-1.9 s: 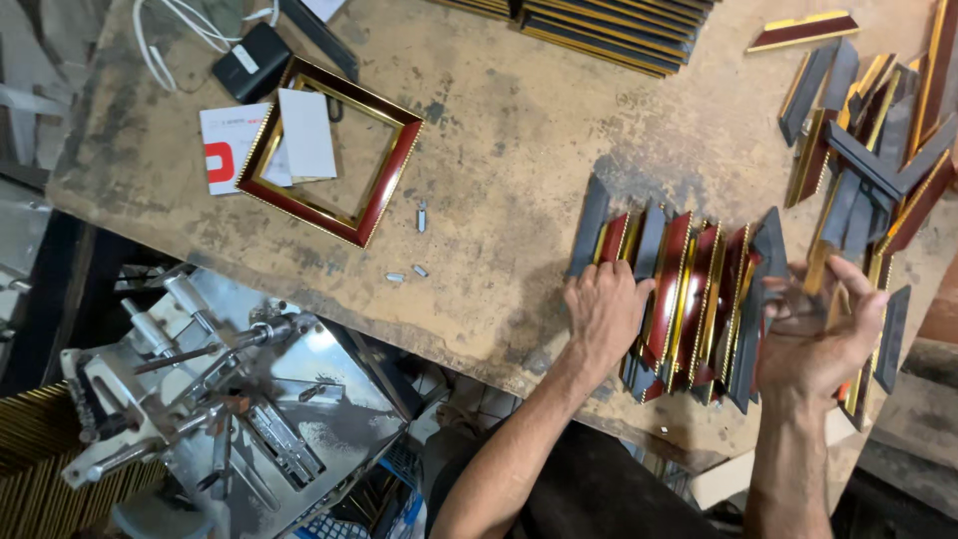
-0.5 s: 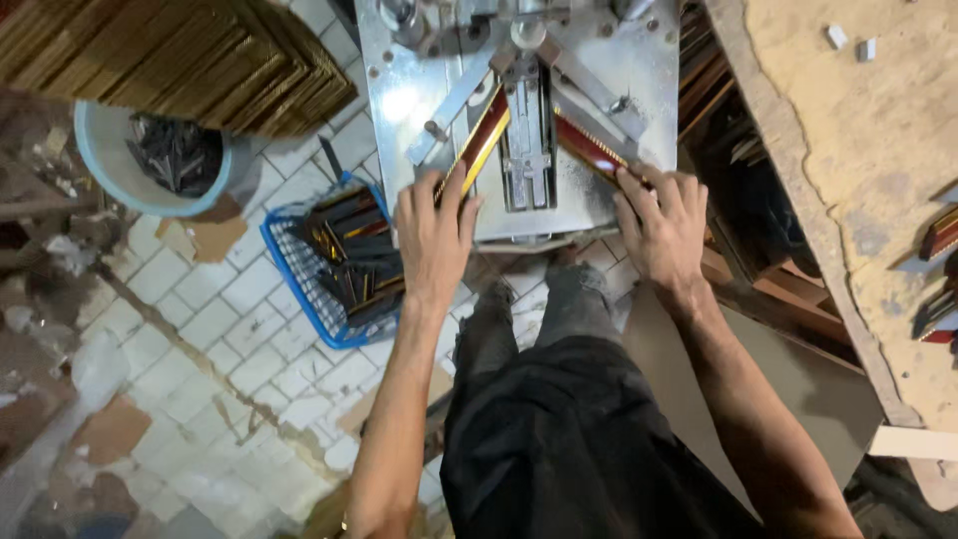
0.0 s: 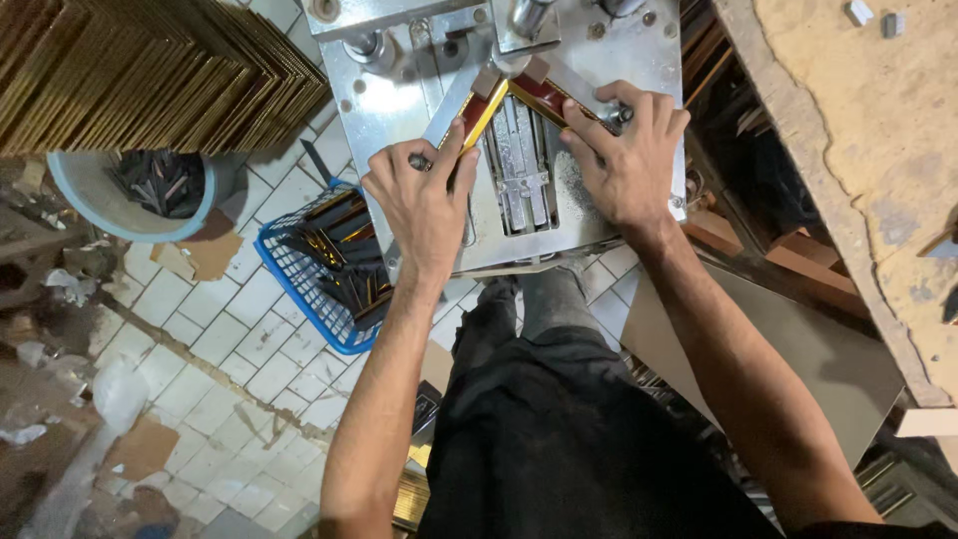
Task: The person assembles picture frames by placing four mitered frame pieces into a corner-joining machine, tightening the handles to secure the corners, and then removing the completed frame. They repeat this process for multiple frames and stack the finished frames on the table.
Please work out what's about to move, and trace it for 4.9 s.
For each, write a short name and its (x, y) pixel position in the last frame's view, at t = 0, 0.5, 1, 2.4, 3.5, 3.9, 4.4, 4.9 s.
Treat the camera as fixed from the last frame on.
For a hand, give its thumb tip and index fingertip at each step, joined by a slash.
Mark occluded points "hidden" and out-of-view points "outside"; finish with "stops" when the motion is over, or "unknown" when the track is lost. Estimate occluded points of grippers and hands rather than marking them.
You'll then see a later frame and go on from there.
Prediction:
red and gold mitered frame piece: (470, 126) (468, 125) (435, 127) (491, 190) (491, 190) (491, 190) (491, 238) (491, 279)
red and gold mitered frame piece: (560, 108) (560, 110) (579, 127) (581, 182) (581, 182) (581, 182) (521, 162) (460, 142)
red and gold mitered frame piece: hidden hidden hidden (584, 191) (468, 123) (464, 122) (477, 156) (580, 122)
red and gold mitered frame piece: hidden hidden hidden (909, 190) (561, 110) (562, 115) (578, 156) (609, 260)
left hand: (475, 162)/(461, 132) (471, 160)/(457, 140) (405, 145)/(386, 134) (591, 232)/(565, 212) (475, 151)/(464, 120) (479, 155)/(464, 134) (550, 214)/(562, 172) (458, 187)/(437, 173)
right hand: (568, 142)/(571, 112) (560, 148)/(565, 118) (549, 152)/(564, 116) (911, 255)/(919, 213) (570, 143)/(571, 112) (564, 143)/(572, 112) (573, 158)/(585, 143) (595, 158)/(601, 127)

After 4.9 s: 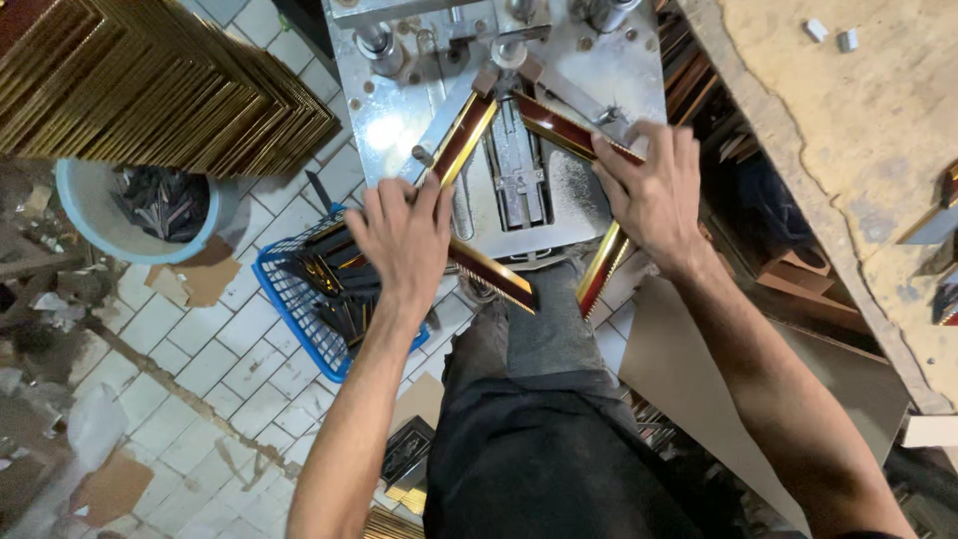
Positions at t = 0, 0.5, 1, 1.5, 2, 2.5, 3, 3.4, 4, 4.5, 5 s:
red and gold picture frame: hidden (518, 204) (523, 249) (523, 223) (521, 201) (520, 246) (739, 13) outside stops
red and gold mitered frame piece: hidden hidden hidden hidden hidden hidden outside outside (767, 214) (590, 247) (462, 156)
red and gold mitered frame piece: hidden hidden hidden hidden hidden hidden hidden hidden hidden outside (562, 158)
left hand: (456, 194)/(437, 181) (475, 163)/(460, 143) (480, 330)/(480, 321) (474, 226)/(451, 193) (475, 170)/(462, 151) (481, 221)/(454, 197) (516, 279)/(500, 256) (605, 266)/(594, 234) (705, 240)/(688, 222) (589, 282)/(560, 254) (460, 197)/(445, 169)
right hand: (587, 168)/(592, 138) (555, 139)/(560, 105) (504, 208)/(496, 173) (579, 221)/(598, 215) (553, 153)/(562, 125) (576, 261)/(612, 254) (760, 167)/(708, 158) (940, 153)/outside (835, 216)/(870, 182) (935, 194)/outside (595, 196)/(590, 172)

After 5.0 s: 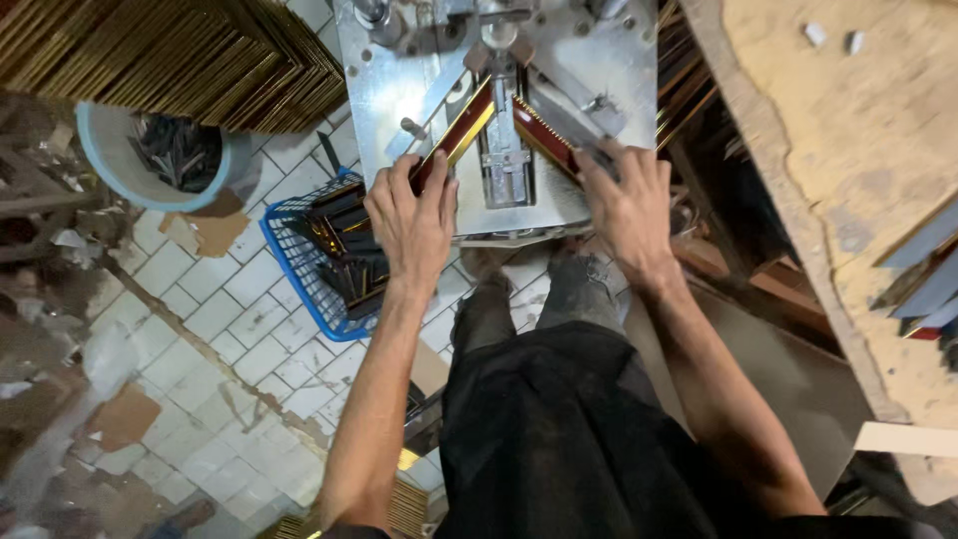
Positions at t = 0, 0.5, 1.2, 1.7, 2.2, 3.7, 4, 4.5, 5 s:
red and gold mitered frame piece: (457, 135) (465, 108) (461, 114) (419, 117) hidden (451, 112) (459, 165) (460, 217) (460, 217)
red and gold mitered frame piece: (554, 144) (550, 100) (547, 115) (567, 118) (567, 118) (567, 118) (558, 148) (553, 193) (553, 193)
red and gold mitered frame piece: hidden hidden hidden hidden hidden (323, 300) (402, 198) (468, 103) (468, 104)
red and gold mitered frame piece: hidden hidden hidden hidden hidden (533, 172) (547, 165) (563, 103) (556, 104)
left hand: (453, 174)/(440, 146) (465, 148)/(457, 119) (451, 148)/(439, 138) (368, 128)/(345, 117) unknown
right hand: (587, 184)/(583, 160) (555, 133)/(573, 123) (541, 146)/(560, 130) (786, 172)/(891, 161) (921, 228)/outside (566, 218)/(558, 177) (582, 197)/(569, 152) (580, 150)/(581, 122) (552, 127)/(563, 110)

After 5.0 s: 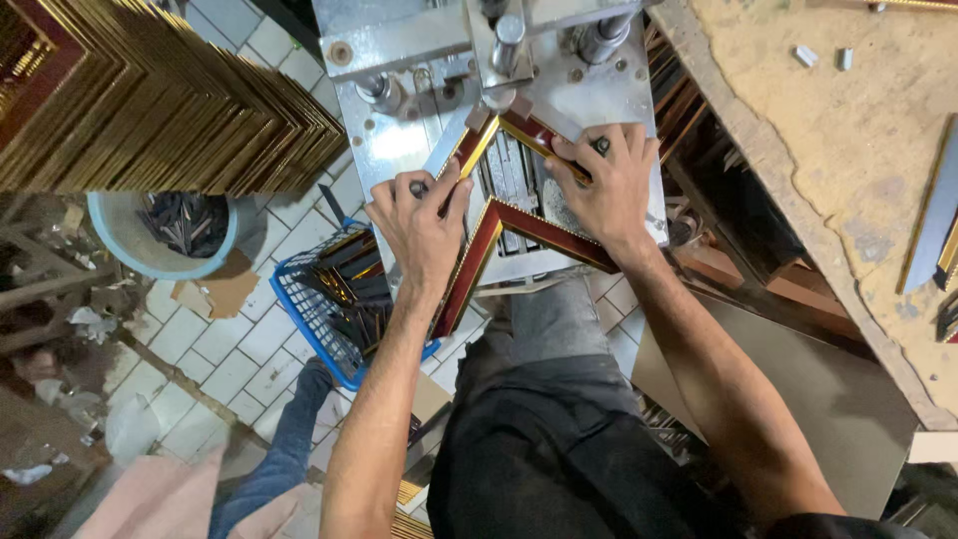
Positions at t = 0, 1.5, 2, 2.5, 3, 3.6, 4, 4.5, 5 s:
red and gold picture frame: hidden (518, 216) (522, 286) (519, 227) (522, 217) (573, 300) (886, 2) stops
red and gold mitered frame piece: hidden hidden hidden hidden hidden hidden outside (887, 188) (635, 322)
red and gold mitered frame piece: hidden hidden hidden hidden hidden hidden (934, 195) (873, 185) (684, 351)
left hand: (469, 187)/(456, 167) (476, 178)/(458, 162) (445, 217)/(407, 193) (465, 224)/(455, 209) (469, 186)/(456, 172) (492, 299)/(475, 288) (584, 302)/(572, 277) (656, 282)/(645, 251) (621, 309)/(633, 296)
right hand: (550, 168)/(559, 152) (549, 169)/(551, 133) (474, 233)/(468, 210) (585, 202)/(599, 177) (553, 176)/(556, 145) (611, 315)/(614, 302) (837, 204)/(883, 181) (855, 227)/(905, 193) (636, 335)/(619, 303)

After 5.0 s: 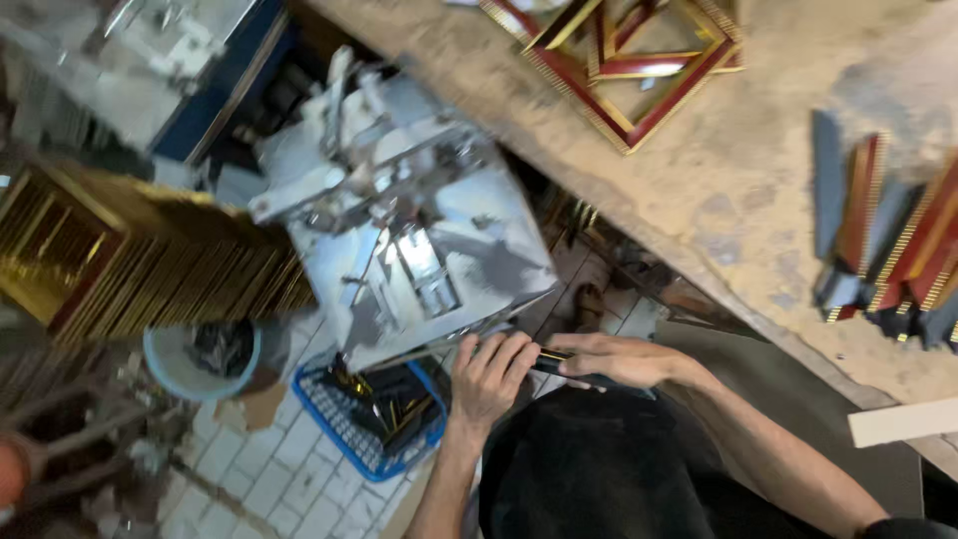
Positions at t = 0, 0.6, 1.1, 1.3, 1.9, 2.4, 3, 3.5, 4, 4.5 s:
red and gold mitered frame piece: (546, 359) (378, 314) (394, 253) (395, 256) (394, 255) (390, 266) (380, 271) stops
red and gold mitered frame piece: (596, 377) (489, 259) (456, 229) (456, 232) (454, 235) (450, 237) (456, 243) (456, 243) (467, 241) (473, 295)
red and gold mitered frame piece: hidden hidden hidden hidden hidden hidden (785, 181) (551, 342) (372, 307) (396, 249)
red and gold mitered frame piece: hidden hidden hidden hidden hidden hidden (798, 204) (621, 370) (454, 251) (479, 248)
left hand: (536, 351)/(538, 337) (380, 345)/(374, 334) (405, 283)/(393, 267) (408, 285)/(393, 268) (406, 283)/(394, 268) (378, 277)/(352, 266) (388, 303)/(372, 312) (529, 325)/(532, 311) (361, 364)/(348, 347) (403, 280)/(393, 265)
right hand: (557, 372)/(548, 347) (508, 288)/(501, 259) (486, 257)/(483, 239) (475, 252)/(471, 236) (469, 253)/(465, 235) (459, 250)/(467, 224) (776, 230)/(808, 201) (583, 336)/(561, 330) (483, 268)/(450, 241) (502, 279)/(496, 247)

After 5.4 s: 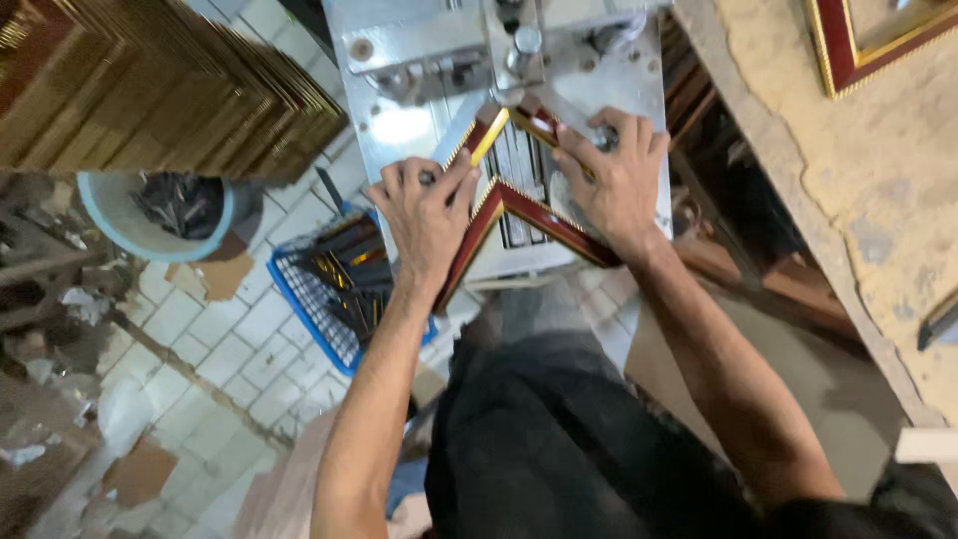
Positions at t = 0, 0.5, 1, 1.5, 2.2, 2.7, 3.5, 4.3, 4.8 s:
red and gold mitered frame piece: (467, 247) (549, 273) hidden hidden hidden hidden hidden hidden hidden
red and gold mitered frame piece: (472, 147) (516, 185) hidden hidden hidden hidden hidden hidden hidden
red and gold mitered frame piece: (554, 138) (617, 278) hidden hidden hidden hidden hidden hidden hidden
red and gold picture frame: hidden hidden (525, 204) (529, 235) (530, 232) (528, 208) (705, 165) outside outside
pair of mitered frame pieces: hidden hidden hidden hidden hidden hidden hidden outside (605, 209)
left hand: (474, 175)/(465, 156) (504, 265)/(508, 242) (479, 170)/(467, 148) (462, 174)/(436, 140) (475, 230)/(453, 204) (478, 176)/(465, 159) (457, 210)/(442, 194) (452, 209)/(437, 201) (577, 252)/(566, 222)
right hand: (556, 158)/(562, 131) (580, 210)/(550, 178) (559, 156)/(563, 129) (568, 217)/(549, 177) (587, 206)/(606, 178) (554, 162)/(567, 129) (787, 231)/(761, 243) (942, 281)/outside (629, 264)/(640, 231)

